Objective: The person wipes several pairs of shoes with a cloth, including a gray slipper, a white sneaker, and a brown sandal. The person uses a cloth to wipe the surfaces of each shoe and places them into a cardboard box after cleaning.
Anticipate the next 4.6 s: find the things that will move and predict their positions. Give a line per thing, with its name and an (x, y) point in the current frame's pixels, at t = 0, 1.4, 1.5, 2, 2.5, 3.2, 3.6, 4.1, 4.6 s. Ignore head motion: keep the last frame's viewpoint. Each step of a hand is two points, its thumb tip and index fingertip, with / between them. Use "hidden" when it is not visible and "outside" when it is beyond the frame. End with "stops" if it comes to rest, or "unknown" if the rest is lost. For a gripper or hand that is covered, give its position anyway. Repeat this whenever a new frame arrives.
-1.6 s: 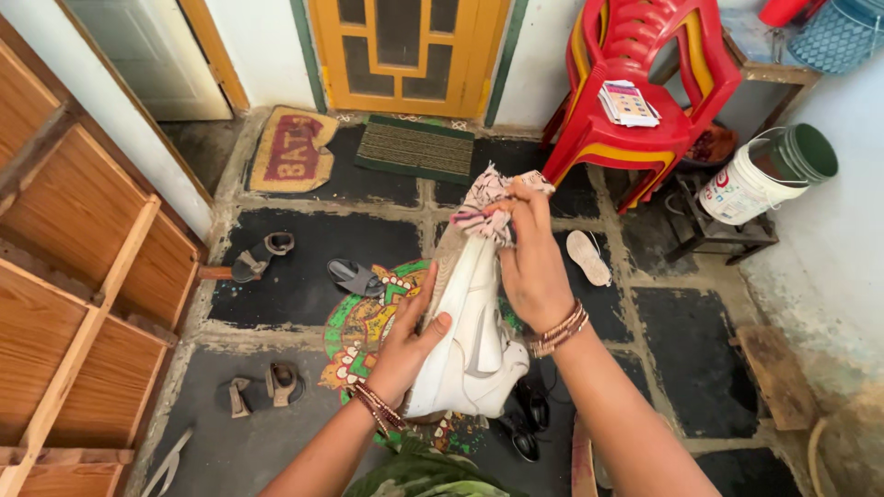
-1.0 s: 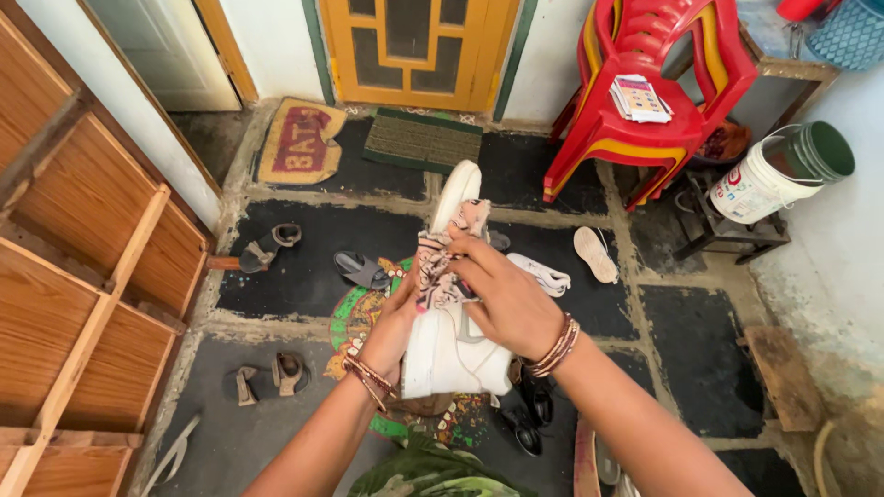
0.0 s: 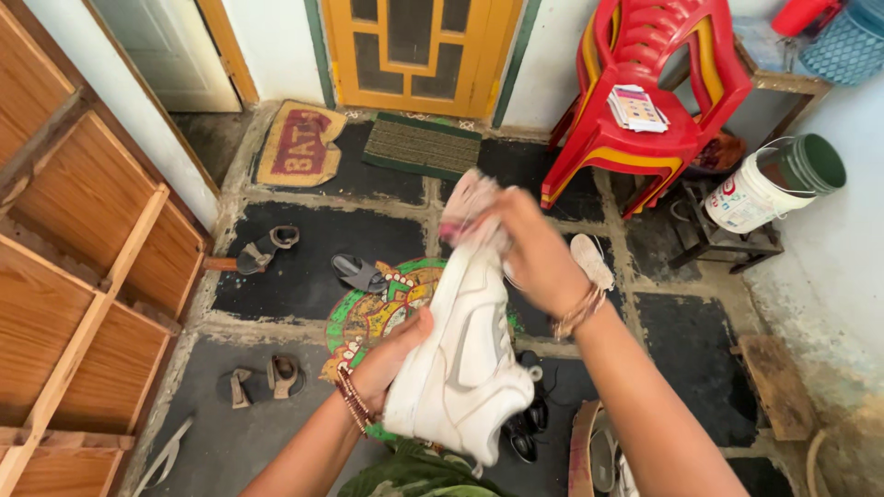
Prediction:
white high-top sneaker: (459, 338) (420, 285) (424, 284) (403, 240) (422, 272) (429, 281) (422, 276) (417, 276) (445, 330)
pink patterned cloth: (472, 210) (497, 311) (505, 306) (401, 288) (422, 269) (482, 314) (484, 324) (481, 361) (438, 268)
left hand: (424, 310)/(457, 313) (367, 280)/(432, 275) (368, 283)/(432, 270) (386, 285)/(424, 269) (410, 291)/(408, 261) (391, 288)/(417, 268) (373, 278)/(436, 275) (372, 275)/(434, 274) (412, 302)/(452, 303)
right hand: (506, 247)/(481, 221) (482, 342)/(488, 302) (484, 340)/(493, 302) (422, 323)/(402, 282) (444, 290)/(432, 262) (533, 349)/(490, 309) (495, 365)/(495, 326) (487, 391)/(489, 353) (472, 311)/(467, 250)

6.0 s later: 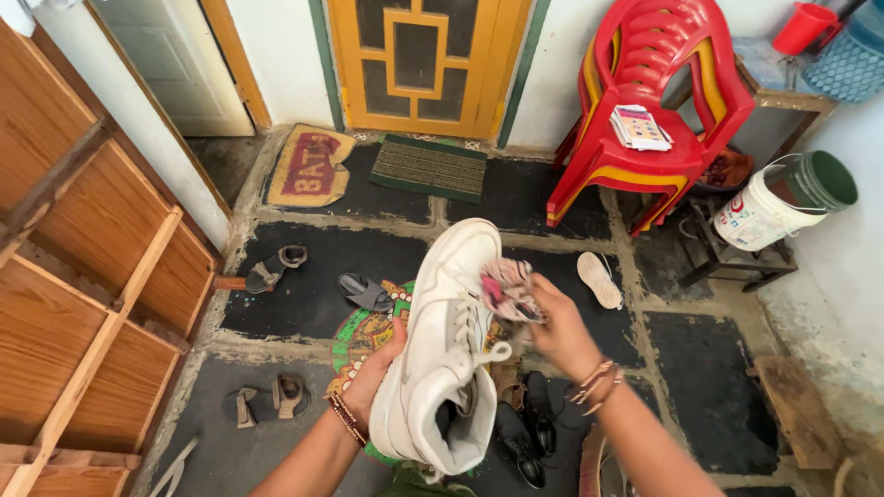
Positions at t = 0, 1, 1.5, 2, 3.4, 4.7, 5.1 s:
white high-top sneaker: (442, 345) (424, 299) (409, 298) (389, 284) (449, 257) (463, 298) (452, 304)
pink patterned cloth: (508, 290) (524, 274) (487, 337) (432, 325) (506, 318) hidden hidden
left hand: (395, 316)/(446, 318) (381, 289)/(448, 296) (371, 292)/(423, 275) (388, 297)/(373, 280) (385, 312)/(397, 269) (436, 359)/(430, 323) (442, 381)/(436, 338)
right hand: (530, 322)/(510, 296) (532, 291)/(525, 259) (477, 370)/(469, 316) (453, 356)/(442, 342) (534, 275)/(504, 271) (487, 308)/(481, 287) (480, 307)/(474, 290)

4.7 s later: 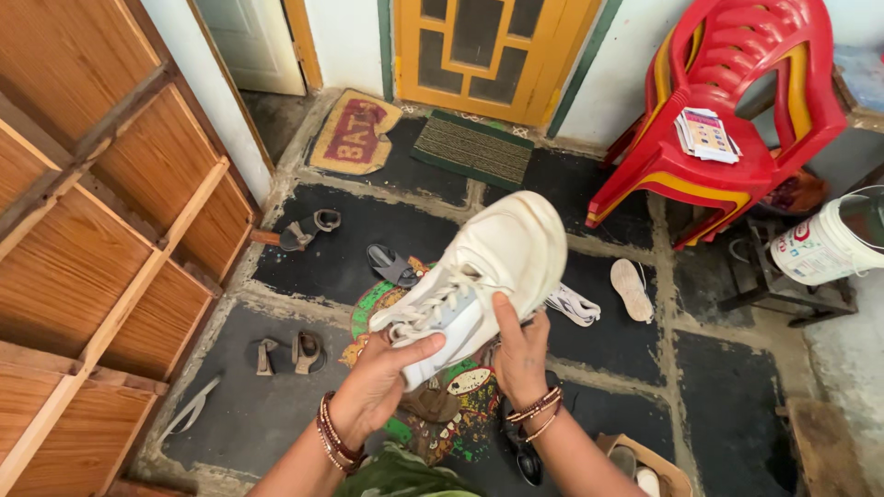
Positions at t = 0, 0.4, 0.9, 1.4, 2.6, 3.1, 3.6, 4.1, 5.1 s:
white high-top sneaker: (477, 283) (465, 287) (504, 292) (508, 298) (520, 301) (518, 295) (507, 285) (553, 212) (432, 221)
pink patterned cloth: hidden hidden (503, 361) (517, 365) (524, 368) (527, 357) (518, 346) (658, 221) (525, 214)
navy and light blue sock: hidden hidden (431, 317) (364, 262) (360, 249) (391, 266) (366, 297) (341, 230) (368, 248)
left hand: (440, 339)/(440, 303) (443, 362)/(444, 319) (426, 379)/(429, 336) (351, 274)/(354, 220) (343, 228)/(359, 205) (367, 264)/(361, 254) (361, 264)/(366, 267) (335, 225)/(327, 202) (377, 239)/(372, 229)
right hand: (500, 297)/(497, 276) (493, 296)/(489, 279) (533, 290)/(525, 278) (543, 297)/(532, 283) (551, 300)/(546, 285) (550, 289)/(541, 276) (537, 280)/(528, 268) (576, 235)/(608, 218) (475, 249)/(489, 218)

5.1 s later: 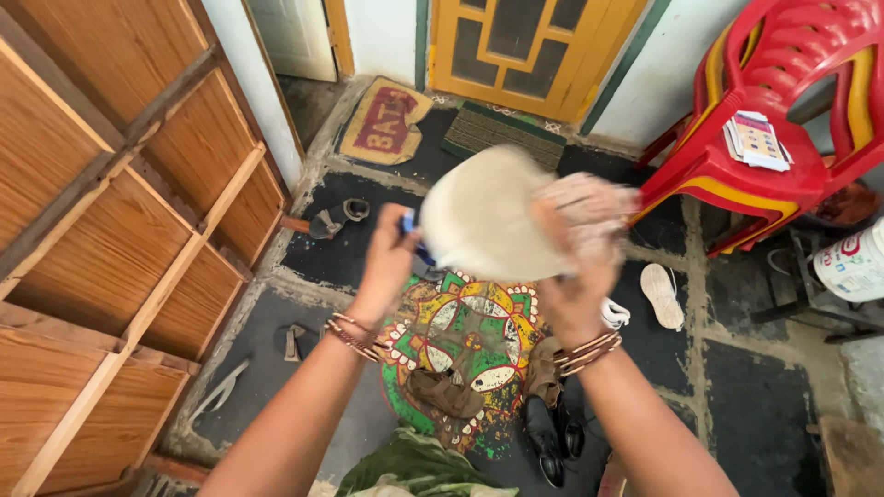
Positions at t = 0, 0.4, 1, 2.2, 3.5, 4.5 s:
white high-top sneaker: (490, 214) (495, 224) (589, 175) (572, 183) (641, 222) (639, 277)
pink patterned cloth: (591, 211) (585, 222) (700, 199) (705, 171) (766, 222) (650, 339)
navy and light blue sock: (414, 237) (413, 237) (385, 278) (440, 318) (464, 295) (458, 256)
left hand: (423, 229)/(418, 219) (405, 225)/(400, 219) (386, 242)/(380, 234) (469, 282)/(491, 258) (449, 284)/(452, 260) (437, 253)/(447, 186)
right hand: (534, 245)/(553, 213) (526, 264)/(550, 231) (609, 205)/(645, 178) (603, 206)/(640, 176) (678, 236)/(716, 211) (670, 284)/(701, 257)

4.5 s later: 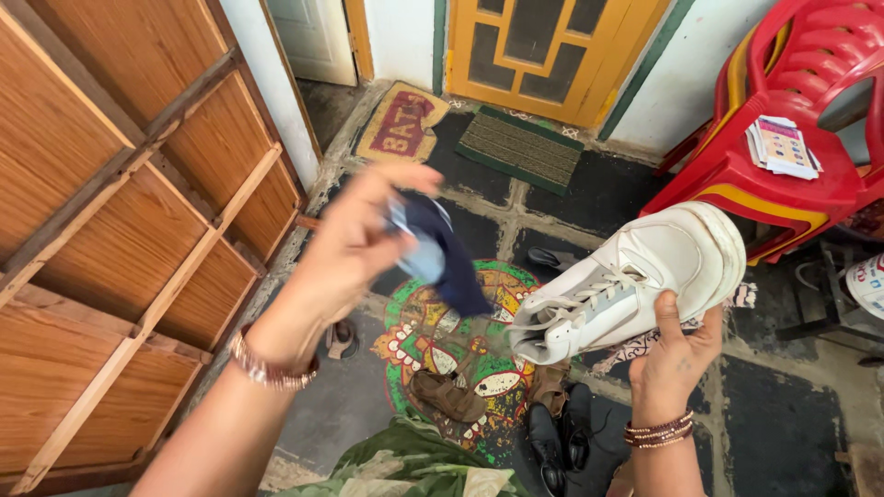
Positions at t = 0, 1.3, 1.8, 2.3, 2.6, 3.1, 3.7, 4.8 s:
white high-top sneaker: (633, 283) (634, 295) (617, 292) (607, 293) (606, 282) (582, 281) (590, 272) (586, 283)
pink patterned cloth: (642, 345) (629, 358) (611, 359) (598, 360) (589, 356) (576, 348) (559, 346) (580, 352)
navy and light blue sock: (439, 251) (398, 222) (440, 269) (455, 273) (503, 327) (475, 324) (533, 307) (485, 323)
left hand: (419, 248)/(429, 184) (381, 248)/(407, 216) (399, 222)/(421, 243) (440, 253)/(448, 217) (509, 340)/(521, 274) (478, 334)/(465, 298) (499, 326)/(515, 306) (481, 332)/(494, 330)
right hand: (662, 290)/(695, 264) (674, 300)/(694, 275) (652, 297)/(663, 275) (640, 298)/(644, 277) (627, 291)/(631, 272) (613, 288)/(621, 270) (603, 285)/(605, 266) (620, 292)/(637, 270)

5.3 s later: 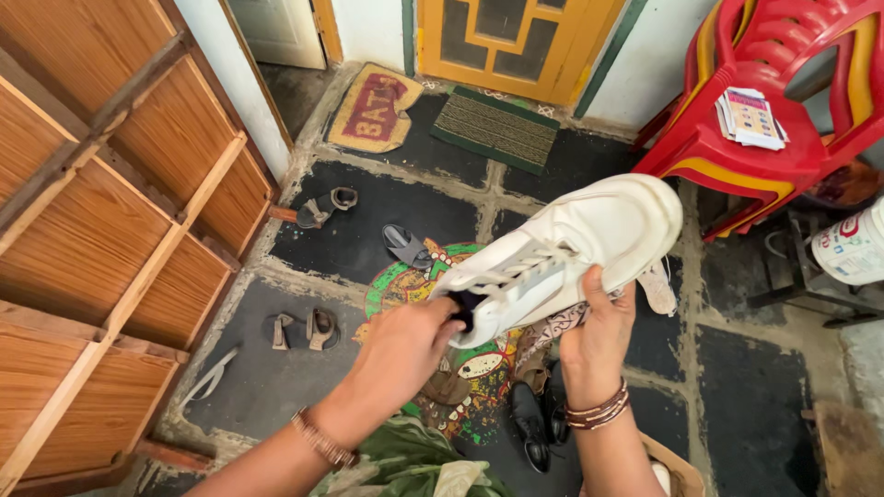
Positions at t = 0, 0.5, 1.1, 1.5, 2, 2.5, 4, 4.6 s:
white high-top sneaker: (559, 258) (557, 256) (526, 280) (515, 278) (466, 230) (461, 234) (464, 256) (456, 261)
pink patterned cloth: (552, 329) (549, 330) (568, 285) (580, 256) (533, 250) (534, 243) (534, 227) (553, 340)
navy and light blue sock: (466, 306) (455, 293) (500, 343) (505, 357) (484, 298) hidden hidden hidden
left hand: (456, 327)/(449, 318) (507, 337)/(464, 288) (453, 317)/(479, 271) (490, 346)/(477, 280) (460, 296)/(440, 249) (425, 252)/(462, 261) (435, 259)/(434, 234) (420, 263)/(438, 253)
right hand: (590, 267)/(607, 242) (594, 267)/(610, 240) (568, 258)/(557, 241) (550, 250)/(545, 235) (492, 306)/(507, 257) (509, 283)/(510, 259) (572, 266)/(558, 226) (596, 342)/(584, 321)

